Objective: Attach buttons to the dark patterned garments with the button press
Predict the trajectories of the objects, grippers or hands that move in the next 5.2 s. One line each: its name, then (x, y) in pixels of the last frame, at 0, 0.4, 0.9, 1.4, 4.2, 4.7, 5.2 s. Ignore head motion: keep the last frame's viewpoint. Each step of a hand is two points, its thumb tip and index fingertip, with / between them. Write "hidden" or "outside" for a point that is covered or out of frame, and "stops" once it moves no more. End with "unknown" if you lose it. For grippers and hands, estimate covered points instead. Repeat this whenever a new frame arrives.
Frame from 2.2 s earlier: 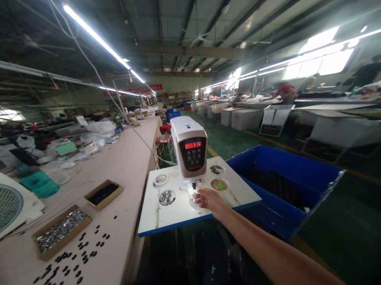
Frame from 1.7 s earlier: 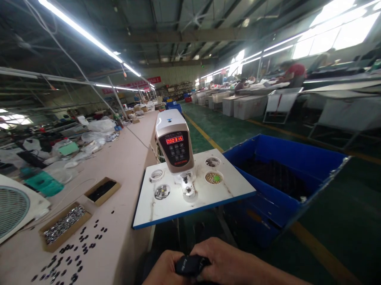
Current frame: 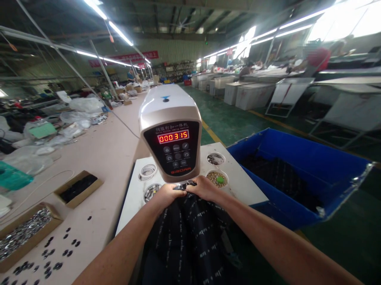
left hand: (186, 193)/(186, 193) (187, 193)/(186, 193) (185, 194)/(181, 199) (182, 195)/(176, 199) unknown
right hand: (187, 188)/(189, 191) (186, 187)/(187, 188) (186, 186)/(188, 187) (188, 184)/(190, 183) unknown

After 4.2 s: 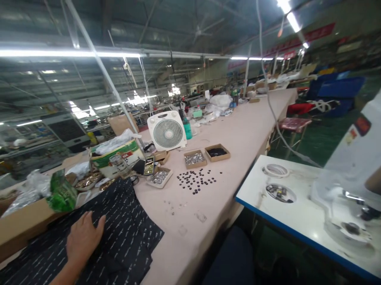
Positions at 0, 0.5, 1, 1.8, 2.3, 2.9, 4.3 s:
dark patterned garment: (98, 241) (76, 271) outside outside outside outside outside
left hand: (101, 217)/(91, 215) (72, 245)/(69, 250) (129, 235)/(127, 236) (220, 255)/(221, 262) (241, 279)/(237, 258) (252, 262)/(250, 264) outside/(257, 282)

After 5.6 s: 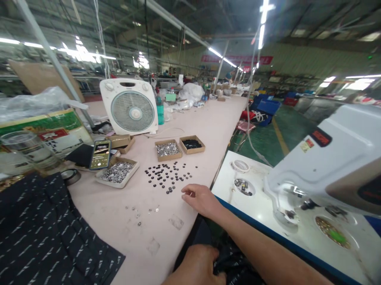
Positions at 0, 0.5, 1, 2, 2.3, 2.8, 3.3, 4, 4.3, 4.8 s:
dark patterned garment: (229, 263) (230, 262) (231, 262) outside outside outside outside outside outside outside

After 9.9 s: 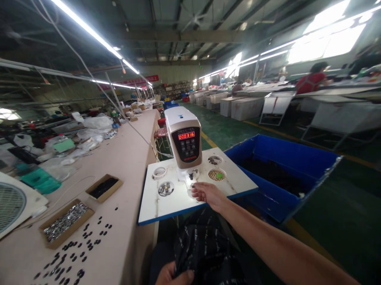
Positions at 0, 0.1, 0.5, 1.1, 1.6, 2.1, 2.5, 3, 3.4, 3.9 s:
dark patterned garment: hidden (204, 255) (206, 268) (204, 233) (199, 214) stops
right hand: (194, 186)/(193, 187) (192, 200)/(190, 196) (202, 256)/(190, 236) (202, 209)/(207, 213) (196, 186)/(200, 188) (195, 183)/(199, 186) (195, 181)/(198, 185) (194, 182)/(197, 185) stops

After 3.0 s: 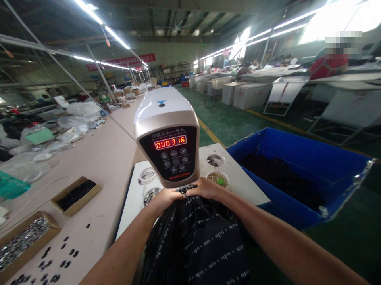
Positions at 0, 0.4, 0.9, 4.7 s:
left hand: (186, 198)/(187, 196) (186, 198)/(185, 199) (184, 197)/(180, 202) unknown
right hand: (188, 193)/(191, 196) (189, 192)/(190, 195) (191, 190)/(190, 191) outside

